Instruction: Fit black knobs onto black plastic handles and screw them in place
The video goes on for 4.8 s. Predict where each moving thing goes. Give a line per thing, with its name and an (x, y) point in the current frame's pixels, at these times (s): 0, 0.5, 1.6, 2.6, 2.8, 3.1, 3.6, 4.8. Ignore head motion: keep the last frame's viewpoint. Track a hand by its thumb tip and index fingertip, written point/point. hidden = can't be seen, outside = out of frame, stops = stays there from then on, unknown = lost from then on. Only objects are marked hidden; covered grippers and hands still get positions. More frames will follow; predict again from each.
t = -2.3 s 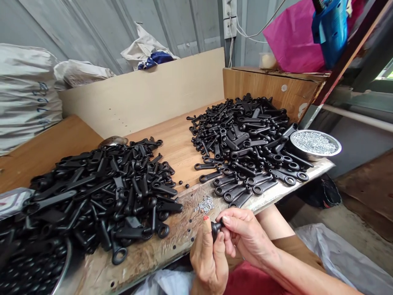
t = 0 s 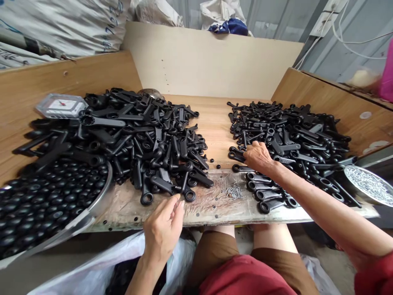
black plastic handle: hidden (184, 175) (268, 231) (256, 210) (258, 212) (265, 213) (265, 213) (234, 234)
black round knob: (219, 166) hidden (297, 222) (289, 215) (289, 212) (287, 210) (277, 212) hidden
left hand: (179, 203)/(180, 197) (186, 181)/(189, 177) (272, 224)/(270, 224) (257, 210)/(249, 194) (261, 214)/(254, 196) (262, 216)/(265, 197) (257, 219)/(267, 199) (243, 212)/(235, 200)
right hand: (245, 159)/(247, 161) (213, 168)/(216, 167) (306, 224)/(287, 218) (297, 218)/(280, 213) (296, 213)/(279, 210) (295, 209)/(278, 207) (285, 210)/(271, 213) (255, 232)/(242, 227)

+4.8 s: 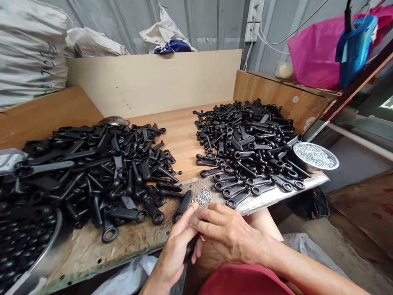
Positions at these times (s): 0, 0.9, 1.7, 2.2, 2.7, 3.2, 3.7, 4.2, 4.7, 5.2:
black plastic handle: (191, 246) (217, 162) (211, 173) hidden hidden hidden hidden hidden hidden hidden
black plastic handle: (183, 206) (183, 204) (163, 224) (143, 245) (168, 235) (212, 218) (230, 221) (200, 221) (206, 255) (213, 294)
black round knob: (180, 173) (180, 173) (180, 173) (184, 182) (193, 201) (234, 207) (243, 211) (214, 212) (220, 244) (227, 280)
left hand: (200, 220)/(201, 208) (179, 212)/(181, 203) unknown
right hand: (204, 238)/(196, 236) (222, 159)/(224, 160) (223, 171)/(225, 172) (175, 179)/(179, 177) (196, 199)/(189, 199) (237, 206)/(227, 207) (246, 207)/(235, 210) (214, 202)/(205, 210) (174, 210)/(163, 197) (191, 262)/(184, 248)

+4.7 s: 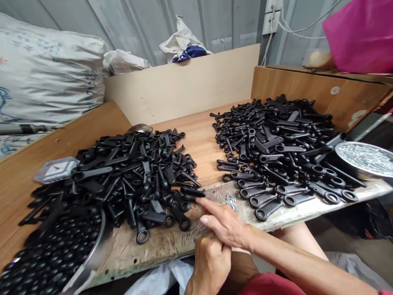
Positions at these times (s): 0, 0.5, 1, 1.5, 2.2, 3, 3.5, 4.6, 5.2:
black plastic handle: (237, 267) outside outside outside (221, 232) (216, 228) (216, 228) (218, 230) (220, 229)
black round knob: (256, 260) outside outside outside (228, 227) (225, 222) (225, 222) (228, 228) (227, 227)
left hand: (226, 238)/(233, 236) (221, 253)/(213, 228) outside outside (220, 233)/(225, 224) (208, 212)/(210, 199) (186, 180)/(192, 174) (216, 232)/(219, 231) (215, 231)/(219, 232)
right hand: (206, 220)/(192, 203) (228, 279)/(217, 260) outside outside (244, 206)/(242, 213) (238, 197)/(234, 204) (236, 197)/(235, 205) (233, 211)/(229, 217) (232, 221)/(227, 232)

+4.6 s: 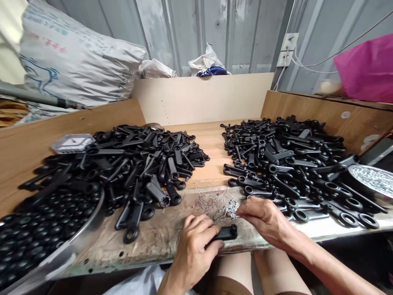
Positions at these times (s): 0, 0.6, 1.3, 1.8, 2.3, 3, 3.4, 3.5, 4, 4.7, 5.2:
black plastic handle: (221, 234) (224, 233) (224, 233) (225, 233) (224, 236) (224, 234) (213, 233) (206, 229) (196, 212) (191, 215) (191, 215)
black round knob: (234, 229) (234, 229) (233, 228) hidden hidden hidden (223, 228) (215, 224) (204, 207) stops
black plastic handle with knob: (276, 219) (276, 219) (276, 219) (276, 219) (276, 219) (276, 219) (276, 219) (276, 219) (278, 223) (204, 251) (200, 245)
left hand: (219, 235)/(223, 235) (218, 232)/(222, 235) (217, 233)/(222, 236) (216, 233)/(220, 238) (214, 236)/(220, 237) (216, 234)/(222, 237) (205, 234)/(211, 232) (197, 232)/(203, 227) (189, 212)/(193, 210) (186, 229)/(191, 224) unknown
right hand: (242, 211)/(235, 220) (239, 222)/(232, 235) (241, 217)/(244, 233) (242, 223)/(241, 237) (237, 223)/(240, 235) (236, 228)/(242, 238) (247, 206)/(249, 213) (260, 196)/(260, 204) (297, 211)/(294, 213) (221, 237)/(225, 243) (202, 240)/(200, 242)

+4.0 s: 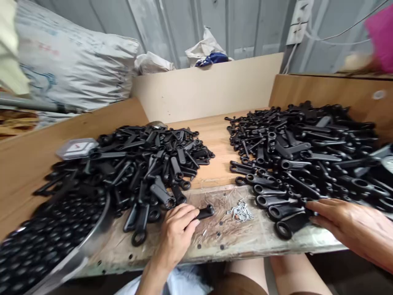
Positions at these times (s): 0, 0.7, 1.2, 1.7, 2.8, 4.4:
black plastic handle with knob: (293, 225) (211, 256) (207, 249) (203, 243) hidden (202, 232)
black plastic handle with knob: (284, 211) (284, 211) (284, 211) (284, 211) (284, 211) (213, 196)
black plastic handle with knob: (270, 201) (270, 201) (270, 201) (270, 201) (270, 201) (210, 193)
left hand: (194, 216)/(199, 212) (191, 236)/(196, 230) unknown
right hand: (315, 213)/(311, 214) (230, 242)/(234, 248) (210, 246)/(208, 248) (229, 225)/(229, 236) (353, 213)/(346, 205) unknown

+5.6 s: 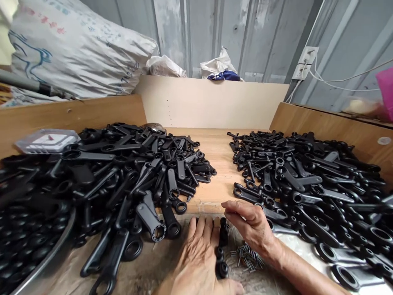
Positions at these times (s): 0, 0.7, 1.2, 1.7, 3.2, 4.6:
left hand: (241, 293)/(218, 223) (233, 288)/(221, 223) (233, 286)/(221, 226) (232, 270)/(220, 221) (239, 287)/(219, 222) (236, 283)/(219, 226)
right hand: (228, 212)/(220, 212) (239, 212)/(230, 212) (259, 240)/(266, 255) (245, 232)/(242, 243) (237, 236)/(242, 252) unknown

